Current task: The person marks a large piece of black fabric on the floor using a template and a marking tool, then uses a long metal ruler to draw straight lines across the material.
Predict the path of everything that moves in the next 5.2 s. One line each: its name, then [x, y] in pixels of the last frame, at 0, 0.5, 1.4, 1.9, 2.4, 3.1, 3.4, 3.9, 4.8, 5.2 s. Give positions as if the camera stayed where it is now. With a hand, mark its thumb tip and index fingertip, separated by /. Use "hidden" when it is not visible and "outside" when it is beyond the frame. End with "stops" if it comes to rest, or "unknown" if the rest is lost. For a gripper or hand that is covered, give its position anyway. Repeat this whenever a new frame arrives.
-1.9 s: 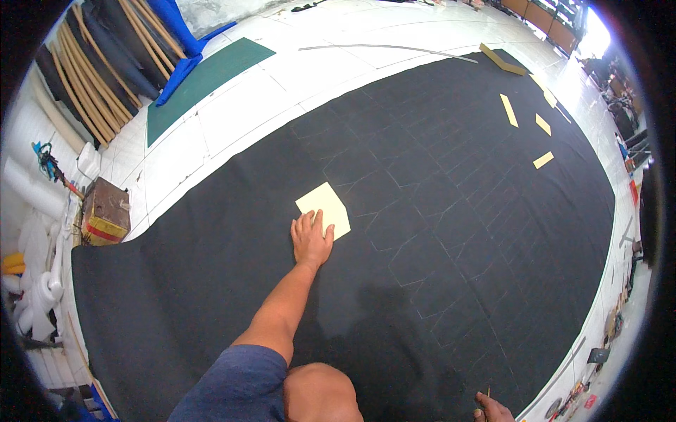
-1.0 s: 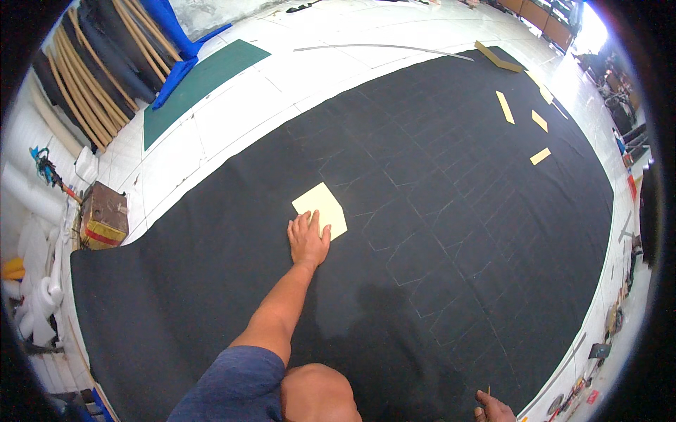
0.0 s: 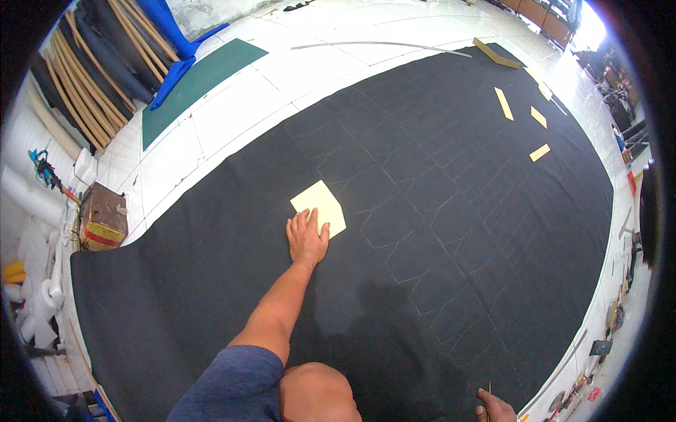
pale yellow cardboard template with tapered end: [319, 207] [319, 207] [346, 263] [349, 264] [359, 314] [377, 316] [379, 320] [368, 324] [379, 356] [407, 362]
thin yellow marking pencil: [490, 388] [491, 391] [493, 402] [494, 401] [490, 412] [433, 415] [373, 351] [362, 345] [364, 371] [396, 375]
left hand: [326, 225]/[314, 209] [327, 225]/[314, 209] [356, 286]/[340, 266] [357, 286]/[343, 265] [349, 337]/[352, 318] [368, 340]/[372, 320] [365, 342]/[372, 323] [353, 342]/[361, 329] [346, 325]/[355, 309] [352, 326]/[362, 314]
right hand: [483, 407]/[483, 393] [483, 410]/[484, 394] [486, 421]/[486, 406] outside/[488, 404] outside/[484, 416] outside/[423, 421] [362, 368]/[365, 352] [351, 355]/[357, 341] [351, 379]/[360, 366] [381, 380]/[391, 371]

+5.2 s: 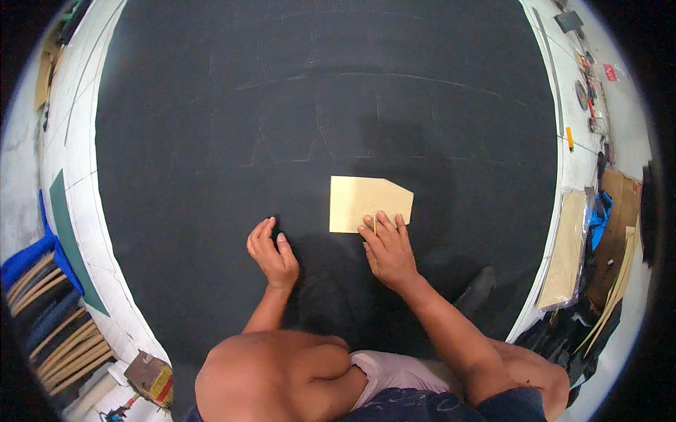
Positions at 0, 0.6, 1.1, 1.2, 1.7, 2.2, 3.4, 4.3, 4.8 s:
pale yellow cardboard template with tapered end: [369, 204] [382, 221] [442, 205] [439, 204] [436, 202] [496, 202] [531, 202] [529, 194] [530, 193]
thin yellow marking pencil: [375, 226] [389, 239] [443, 223] [440, 220] [436, 216] [494, 218] [524, 218] [521, 209] [522, 208]
right hand: [367, 245]/[363, 229] [371, 252]/[375, 231] [425, 225]/[433, 210] [422, 224]/[429, 209] [419, 224]/[427, 208] [486, 214]/[490, 205] [522, 210]/[525, 203] [521, 204]/[524, 195] [520, 202]/[525, 195]

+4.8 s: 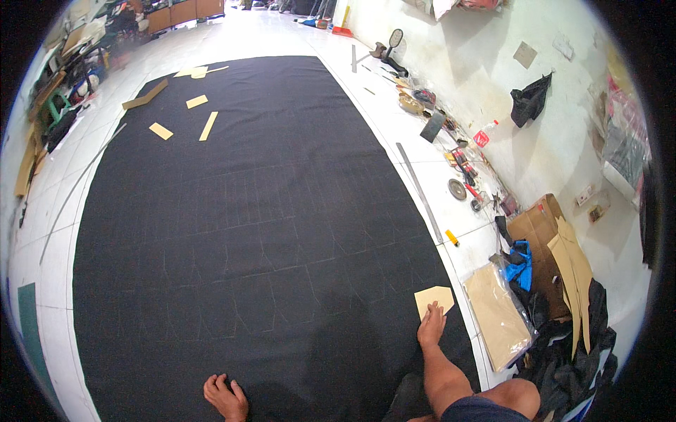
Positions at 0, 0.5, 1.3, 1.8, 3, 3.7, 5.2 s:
pale yellow cardboard template with tapered end: [433, 302] [433, 302] [300, 324] [245, 358] stops
thin yellow marking pencil: [431, 316] [430, 317] [333, 352] [256, 365] stops
left hand: [233, 386]/[222, 378] [232, 386]/[222, 378] [239, 381]/[229, 374] [240, 380]/[229, 371] [240, 387]/[227, 378] [258, 395]/[242, 381] [232, 413]/[233, 407]
right hand: [427, 313]/[430, 306] [427, 314]/[429, 307] [304, 344]/[301, 329] [263, 378]/[251, 367] [261, 385]/[249, 373] stops

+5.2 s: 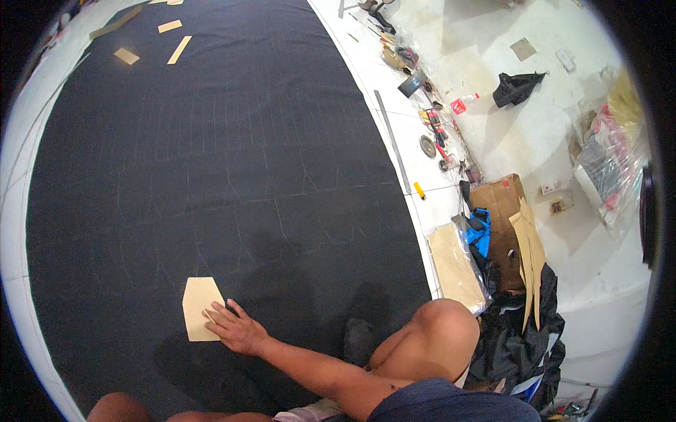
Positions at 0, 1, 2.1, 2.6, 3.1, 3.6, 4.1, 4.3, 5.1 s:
thin yellow marking pencil: [212, 319] [208, 319] hidden hidden hidden [410, 198] [392, 183] [383, 171] [391, 170]
left hand: [233, 392]/[227, 381] [213, 379]/[209, 351] unknown
right hand: [219, 336]/[207, 323] [218, 335]/[206, 322] [354, 168]/[356, 170] [399, 200]/[398, 200] [413, 210]/[413, 212] [410, 208]/[409, 208] [395, 194]/[398, 168] [388, 183]/[391, 151] [393, 181]/[399, 147]

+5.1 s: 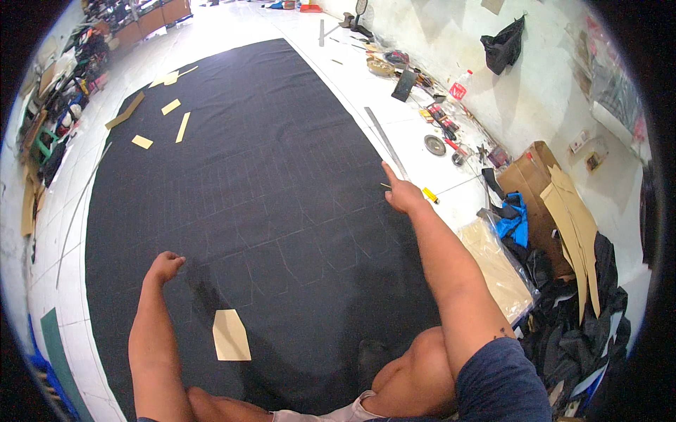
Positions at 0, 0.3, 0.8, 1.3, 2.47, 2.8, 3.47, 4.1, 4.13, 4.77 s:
pale yellow cardboard template with tapered end: [230, 335] [230, 335] [230, 335] [230, 335] [230, 335] [230, 335] [230, 335] [229, 330] [230, 331] [137, 357]
thin yellow marking pencil: [386, 186] [370, 184] [375, 183] [373, 183] [333, 171] [329, 163] [358, 166] [392, 180] [395, 181] [407, 177]
left hand: [183, 260]/[178, 262] [179, 262]/[174, 263] [180, 262]/[175, 263] [180, 261]/[175, 262] [174, 266]/[170, 268] [173, 266]/[168, 266] [179, 263]/[172, 262] [268, 349]/[254, 334] [268, 351]/[254, 336] [152, 361]/[149, 362]
right hand: [390, 196]/[387, 160] [377, 194]/[368, 159] [382, 191]/[376, 154] [380, 191]/[373, 155] [337, 173]/[326, 137] [331, 166]/[326, 129] [366, 171]/[363, 153] [391, 183]/[395, 176] [393, 184]/[398, 178] [403, 181]/[407, 176]

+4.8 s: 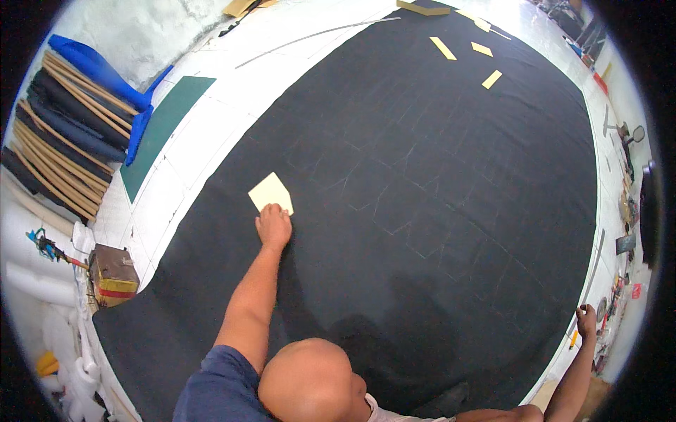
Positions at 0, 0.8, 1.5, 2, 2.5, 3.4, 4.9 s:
pale yellow cardboard template with tapered end: [271, 195] [250, 159] [255, 163] [257, 163] [256, 164] [256, 163] [283, 185]
thin yellow marking pencil: [580, 309] [569, 272] [531, 196] [375, 120] [277, 155] [284, 150] [353, 218]
left hand: [284, 214]/[278, 210] [258, 170]/[251, 165] [258, 174]/[250, 168] [260, 175]/[252, 168] [259, 174]/[251, 167] [258, 174]/[251, 166] [290, 201]/[279, 191]
right hand: [577, 309]/[580, 309] [568, 324]/[573, 309] [536, 207]/[521, 189] [375, 120]/[373, 125] [272, 159]/[276, 160] [279, 154]/[282, 156] [347, 219]/[348, 218]

